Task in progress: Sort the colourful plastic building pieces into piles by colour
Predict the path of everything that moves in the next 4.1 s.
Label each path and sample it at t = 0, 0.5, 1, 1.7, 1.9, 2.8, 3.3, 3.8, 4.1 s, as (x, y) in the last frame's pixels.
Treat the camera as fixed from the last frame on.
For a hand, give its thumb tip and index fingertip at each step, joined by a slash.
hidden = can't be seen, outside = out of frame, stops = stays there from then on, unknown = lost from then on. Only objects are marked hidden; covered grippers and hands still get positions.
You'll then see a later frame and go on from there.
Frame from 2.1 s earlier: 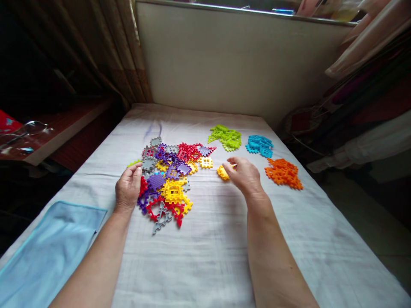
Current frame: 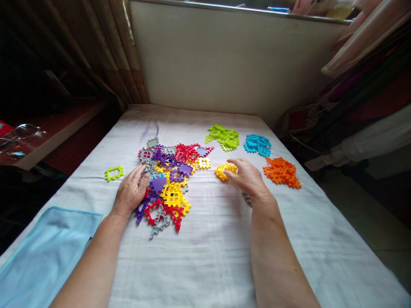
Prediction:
yellow lattice square piece: (204, 163) (204, 163) (202, 175) (209, 173) (228, 168) (229, 170) (229, 170) (229, 170) hidden
yellow window square piece: (173, 194) (173, 194) (173, 194) (173, 194) (173, 194) (173, 194) (174, 194) (180, 186) (224, 173)
right hand: (226, 172)/(225, 163) (198, 177)/(198, 165) (198, 181)/(199, 182) (207, 178)/(208, 169) (225, 172)/(226, 164) (199, 182)/(195, 176) (177, 204)/(175, 191) (185, 192)/(185, 180) (222, 178)/(222, 169)

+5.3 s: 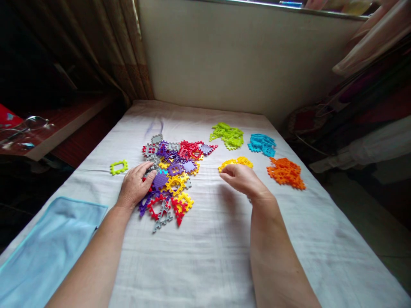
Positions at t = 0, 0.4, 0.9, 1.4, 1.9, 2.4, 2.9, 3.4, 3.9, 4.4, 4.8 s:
yellow four-pane square piece: (184, 202) (184, 202) (184, 199) (186, 201) (193, 191) (241, 163) hidden hidden hidden hidden hidden
yellow square piece with round hole: (175, 184) (175, 184) (175, 184) (175, 184) (175, 184) (175, 184) (175, 184) (174, 182) (173, 183) (225, 156) (243, 165)
left hand: (154, 172)/(153, 165) (154, 172)/(153, 165) (154, 172)/(154, 164) (154, 172)/(153, 164) (154, 172)/(153, 165) (154, 172)/(154, 165) (151, 169)/(152, 164) (99, 154)/(121, 151) (97, 158)/(117, 150) (96, 166)/(115, 158) (100, 166)/(116, 156)
right hand: (223, 176)/(221, 180) (191, 205)/(181, 195) (191, 201)/(184, 195) (191, 207)/(188, 195) (201, 185)/(197, 185) (241, 169)/(237, 169) (220, 165)/(215, 164) (177, 185)/(177, 174) (171, 193)/(177, 181) (221, 163)/(226, 157) (240, 167)/(246, 165)

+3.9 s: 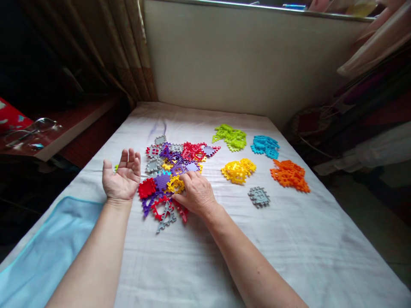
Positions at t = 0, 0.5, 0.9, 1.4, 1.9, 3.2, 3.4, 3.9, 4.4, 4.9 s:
yellow square piece with round hole: (177, 184) (229, 158) (247, 167) (245, 166) hidden hidden hidden hidden hidden hidden
yellow cut-out building piece: hidden (184, 179) (184, 179) (184, 179) (185, 180) (218, 165) (248, 166) (247, 166) hidden hidden
purple solid square piece: (192, 168) (192, 168) (192, 168) (192, 168) (192, 168) (192, 168) (192, 168) (192, 168) (197, 173) (200, 182)
left hand: (103, 159)/(122, 151) (103, 167)/(120, 158) (106, 166)/(121, 157) (109, 166)/(123, 159) (111, 164)/(123, 158) stops
right hand: (175, 194)/(181, 182) (225, 165)/(230, 158) (244, 168)/(250, 166) (242, 165)/(244, 164) (185, 184)/(184, 181) (213, 172)/(215, 166) (241, 166)/(246, 164) (240, 167)/(247, 166) (198, 178)/(198, 166) (197, 188)/(197, 187)

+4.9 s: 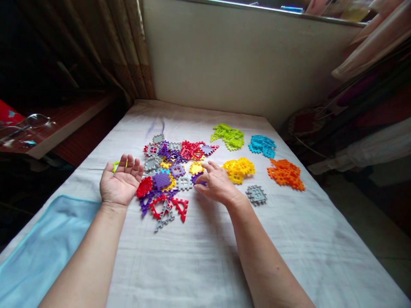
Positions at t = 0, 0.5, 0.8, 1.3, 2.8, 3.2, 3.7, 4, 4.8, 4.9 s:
purple solid square piece: (199, 180) (208, 195) stops
yellow solid square piece: (196, 168) (196, 168) (196, 170) (244, 158) hidden hidden hidden hidden hidden hidden
yellow solid square piece: (171, 183) (171, 183) (171, 183) (171, 183) (171, 183) (175, 183) (180, 173) (190, 169) (246, 165) (245, 165)
left hand: (109, 163)/(122, 157) (109, 162)/(122, 157) (109, 160)/(122, 157) (109, 162)/(123, 157) (160, 176)/(161, 179) (155, 171)/(156, 181) stops
right hand: (195, 186)/(195, 185) (201, 173)/(198, 168) (197, 176)/(197, 175) (241, 162)/(245, 163) (178, 189)/(180, 185) (177, 191)/(177, 179) (181, 176)/(179, 175) (195, 166)/(191, 166) (255, 161)/(252, 159) (255, 160)/(252, 157)

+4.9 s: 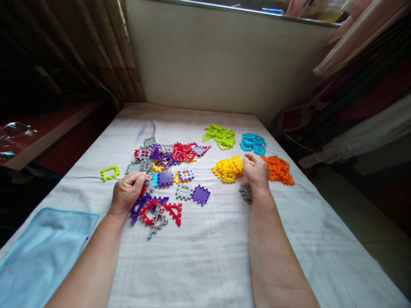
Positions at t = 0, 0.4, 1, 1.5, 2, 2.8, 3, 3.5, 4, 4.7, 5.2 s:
purple square piece with round hole: (186, 175) (186, 175) (188, 174) (179, 194) stops
yellow slotted square piece: (179, 178) (179, 178) (179, 178) (182, 177) (183, 176) (200, 161) (231, 157) (237, 162) hidden hidden hidden
yellow triangle piece: (159, 168) (159, 168) (159, 168) (159, 168) (159, 168) (159, 168) (159, 168) (159, 168) (160, 168) (174, 174) (178, 174)
left hand: (145, 175)/(147, 183) (145, 175)/(148, 183) (145, 175)/(148, 183) (145, 175)/(148, 182) (145, 175)/(149, 182) (145, 175)/(148, 182) (145, 175)/(148, 182) (145, 175)/(149, 182) (159, 176)/(160, 169) (172, 176)/(170, 176) (174, 182)/(171, 178)
right hand: (246, 158)/(243, 156) (192, 172)/(191, 164) (185, 182)/(183, 167) (189, 176)/(187, 171) (186, 179)/(186, 172) (203, 164)/(203, 160) (230, 157)/(231, 154) (237, 158)/(237, 155) (216, 160)/(213, 159) (212, 162)/(209, 164) (184, 178)/(183, 178)

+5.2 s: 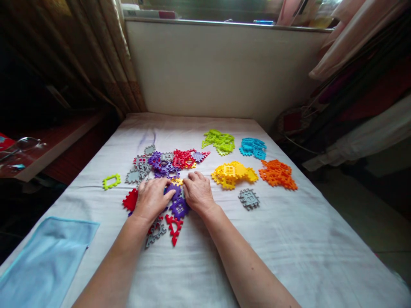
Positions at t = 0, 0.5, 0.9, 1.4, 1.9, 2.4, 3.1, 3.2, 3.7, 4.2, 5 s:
yellow triangle piece: (177, 181) (179, 179) (226, 161) (235, 168) hidden hidden hidden hidden hidden hidden hidden
yellow triangle piece: (194, 165) (194, 165) (194, 165) (194, 165) (194, 165) (193, 166) (193, 178) (210, 166) hidden hidden hidden
pile of yellow building pieces: (234, 175) (234, 175) (234, 175) (234, 175) (234, 175) (234, 175) (234, 175) (234, 175) (231, 173) (233, 166) (235, 165)
left hand: (172, 190)/(170, 186) (174, 190)/(175, 185) (175, 187)/(175, 185) (176, 186)/(177, 183) (135, 171)/(137, 171) (124, 172)/(129, 171) (120, 172)/(128, 172) (120, 172)/(128, 172) (121, 172)/(128, 172) (121, 171)/(128, 171) (115, 172)/(119, 169)
right hand: (183, 186)/(182, 185) (184, 182)/(184, 181) (232, 162)/(231, 159) (243, 165)/(242, 162) (197, 178)/(195, 175) (192, 169)/(192, 167) (198, 178)/(197, 180) (212, 173)/(211, 173) (216, 180)/(231, 160) (214, 170)/(228, 153) (188, 153)/(195, 147)

